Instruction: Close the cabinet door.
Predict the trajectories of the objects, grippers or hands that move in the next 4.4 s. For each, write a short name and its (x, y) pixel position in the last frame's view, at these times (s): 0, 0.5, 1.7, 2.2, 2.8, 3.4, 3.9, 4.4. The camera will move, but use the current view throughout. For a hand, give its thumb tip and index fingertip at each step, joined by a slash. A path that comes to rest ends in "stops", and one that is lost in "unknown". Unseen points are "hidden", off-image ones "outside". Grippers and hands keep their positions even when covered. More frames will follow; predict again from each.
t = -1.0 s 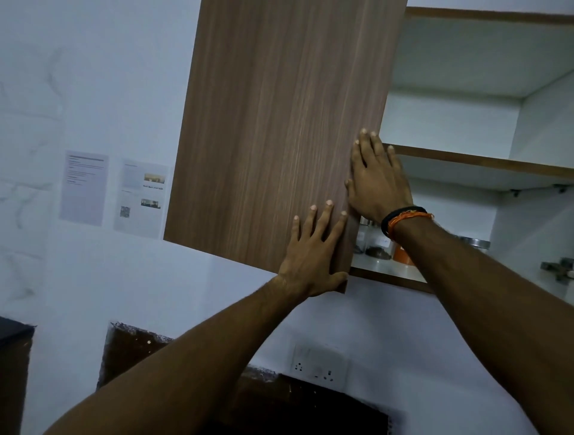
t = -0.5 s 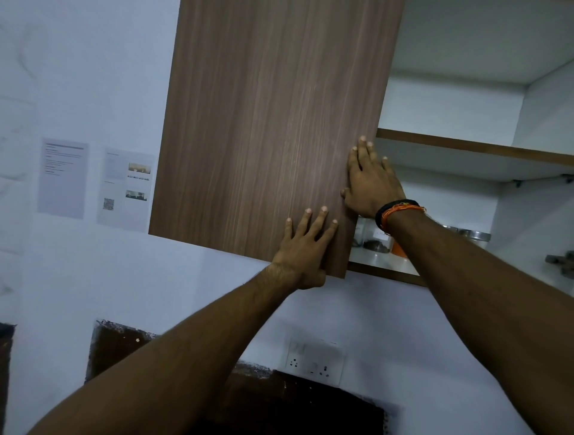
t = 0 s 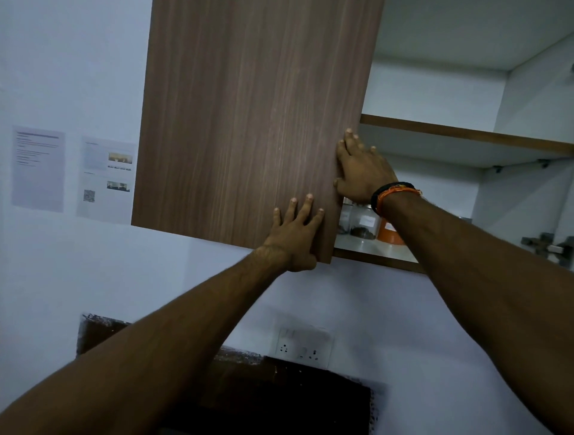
wood-grain cabinet door with white inner face, right-hinged: hidden outside outside outside outside (542, 114) (485, 137) (468, 150)
left hand: (315, 258)/(321, 206) (461, 321)/(479, 277) unknown
right hand: (340, 180)/(344, 139) (534, 184)/(530, 193) unknown

